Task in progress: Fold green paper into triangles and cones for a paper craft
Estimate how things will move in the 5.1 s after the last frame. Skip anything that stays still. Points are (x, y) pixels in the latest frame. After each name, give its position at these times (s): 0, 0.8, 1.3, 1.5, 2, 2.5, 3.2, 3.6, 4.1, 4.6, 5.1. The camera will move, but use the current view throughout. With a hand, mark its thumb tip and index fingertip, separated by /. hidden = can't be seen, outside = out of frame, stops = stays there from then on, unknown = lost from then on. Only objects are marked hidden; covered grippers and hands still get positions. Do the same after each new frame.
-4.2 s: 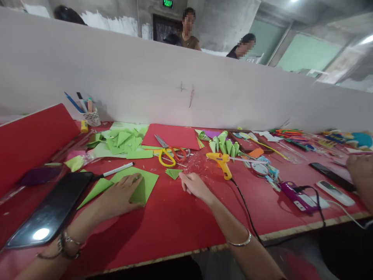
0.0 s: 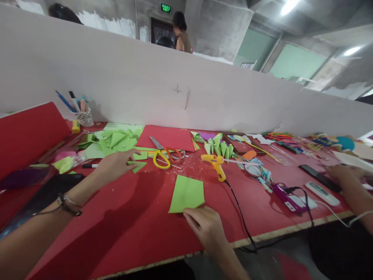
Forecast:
green paper sheet: (188, 194) (171, 197) (176, 198) (177, 200) (176, 199) (176, 199) stops
small folded green paper triangle: (139, 166) (123, 169) stops
left hand: (139, 164)/(141, 155) (151, 195)/(166, 191) (159, 202)/(171, 190) (163, 205)/(171, 184) (162, 208)/(170, 186) (164, 210)/(171, 187) (170, 209)/(171, 184) (169, 212)/(171, 184) (170, 215)/(170, 183) (168, 219)/(171, 185) (165, 221)/(176, 205)
right hand: (189, 213)/(184, 215) (189, 207)/(186, 196) (193, 209)/(188, 209) (193, 210)/(185, 207) (187, 210)/(185, 211) (182, 199)/(183, 201) (174, 191)/(176, 190) (174, 189)/(176, 189) stops

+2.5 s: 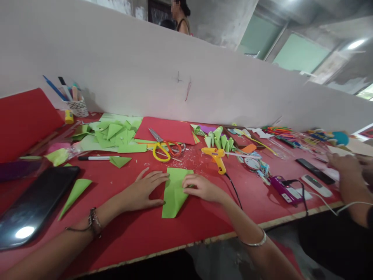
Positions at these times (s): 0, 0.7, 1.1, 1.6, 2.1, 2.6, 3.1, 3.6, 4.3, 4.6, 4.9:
left hand: (164, 202)/(170, 180) (170, 201)/(171, 177) (169, 204)/(170, 176) (169, 207)/(169, 176) (168, 210)/(170, 178) (165, 212)/(175, 197) (165, 213)/(176, 193) (166, 214)/(175, 187) (165, 215)/(175, 187) unknown
right hand: (182, 191)/(183, 194) (173, 183)/(175, 183) (173, 181)/(175, 181) (172, 180)/(175, 181) (173, 180)/(176, 181) (173, 179)/(176, 182) (173, 180)/(176, 182) (174, 183)/(174, 180) (183, 210)/(174, 205) (197, 191)/(189, 188) (199, 189)/(190, 185)

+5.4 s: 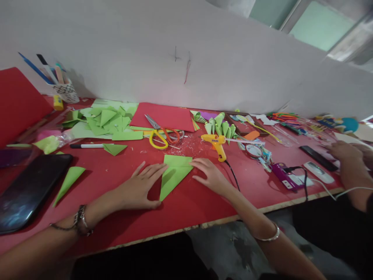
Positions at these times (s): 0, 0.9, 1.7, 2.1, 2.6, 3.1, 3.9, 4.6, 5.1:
green paper sheet: (174, 173) (172, 190) (168, 182) (166, 185) (165, 179) (165, 180) (164, 180) (164, 179) (159, 181)
left hand: (161, 201)/(169, 167) (160, 178)/(165, 178) (152, 199)/(159, 199) (150, 200)/(158, 193) (155, 193)/(155, 196) (157, 192)/(150, 193) (147, 189)/(146, 178) (142, 202)/(158, 194) (136, 223)/(154, 191)
right hand: (194, 175)/(188, 164) (178, 193)/(172, 171) (176, 195)/(170, 193) (175, 195)/(168, 192) (169, 192)/(168, 191) (168, 189)/(172, 187) (168, 187)/(170, 184) (169, 187)/(169, 181) (156, 191)/(162, 173)

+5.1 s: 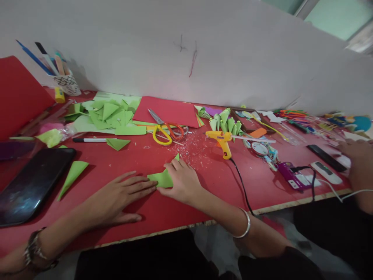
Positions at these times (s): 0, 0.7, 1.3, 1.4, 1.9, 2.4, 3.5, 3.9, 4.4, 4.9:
green paper sheet: (163, 177) (168, 177) (166, 177) (165, 177) (163, 169) (161, 159) (164, 152) (160, 162) (159, 167) (153, 168)
left hand: (140, 218)/(158, 188) (137, 214)/(155, 189) (152, 197)/(159, 183) (156, 193)/(161, 177) (156, 164)/(156, 167) (158, 151)/(150, 160) (134, 137)/(139, 140) (152, 151)/(153, 158) (160, 158)/(157, 163) (160, 157)/(150, 164)
right hand: (159, 188)/(165, 169) (183, 182)/(186, 165) (174, 183)/(168, 174) (171, 187)/(166, 173) (166, 164)/(166, 165) (175, 153)/(180, 165) (174, 150)/(173, 157) (171, 156)/(169, 158) (169, 159)/(168, 163) (184, 151)/(182, 153)

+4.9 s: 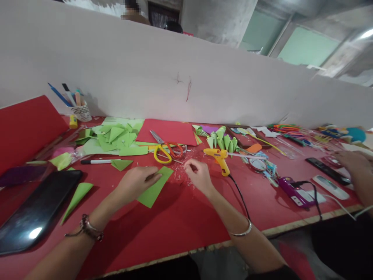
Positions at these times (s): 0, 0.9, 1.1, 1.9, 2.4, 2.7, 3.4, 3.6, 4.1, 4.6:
green paper sheet: (155, 187) (158, 176) (164, 161) (168, 173) (170, 187) (166, 192) (158, 189) (158, 186) (161, 182) (155, 178)
green paper strip: hidden hidden hidden hidden hidden hidden (169, 186) (169, 183) (176, 175) (171, 170)
left hand: (161, 176)/(152, 184) (133, 163)/(131, 168) (131, 158)/(129, 167) (163, 174)/(159, 187) (160, 172)/(166, 167) (165, 171)/(161, 181) (159, 168)/(150, 180) (157, 167)/(150, 178) (158, 169)/(152, 179) (152, 165)/(144, 175)
right hand: (184, 169)/(182, 172) (177, 171)/(184, 182) (182, 166)/(183, 176) (178, 172)/(178, 169) (174, 174)/(175, 180) (174, 173)/(176, 182) (172, 173)/(176, 184) (173, 173)/(176, 181) (176, 170)/(182, 180) (173, 175)/(179, 180)

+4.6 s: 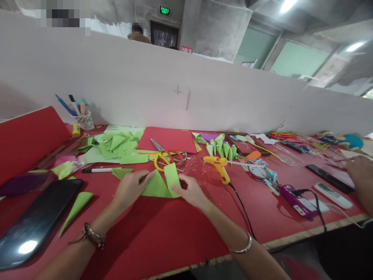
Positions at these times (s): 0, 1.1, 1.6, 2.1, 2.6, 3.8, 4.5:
green paper sheet: (156, 187) (161, 196) (162, 197) (162, 197) (161, 195) (164, 202) (170, 212)
green paper strip: (172, 179) (169, 178) (164, 177) hidden hidden (121, 143) (121, 143)
left hand: (153, 174)/(145, 184) (158, 182)/(161, 174) (162, 182)/(157, 192) unknown
right hand: (174, 184)/(179, 189) (172, 184)/(180, 194) (170, 186)/(177, 195) (178, 176)/(184, 186) (167, 194)/(170, 189) (174, 201)/(170, 203) (184, 219)/(175, 215)

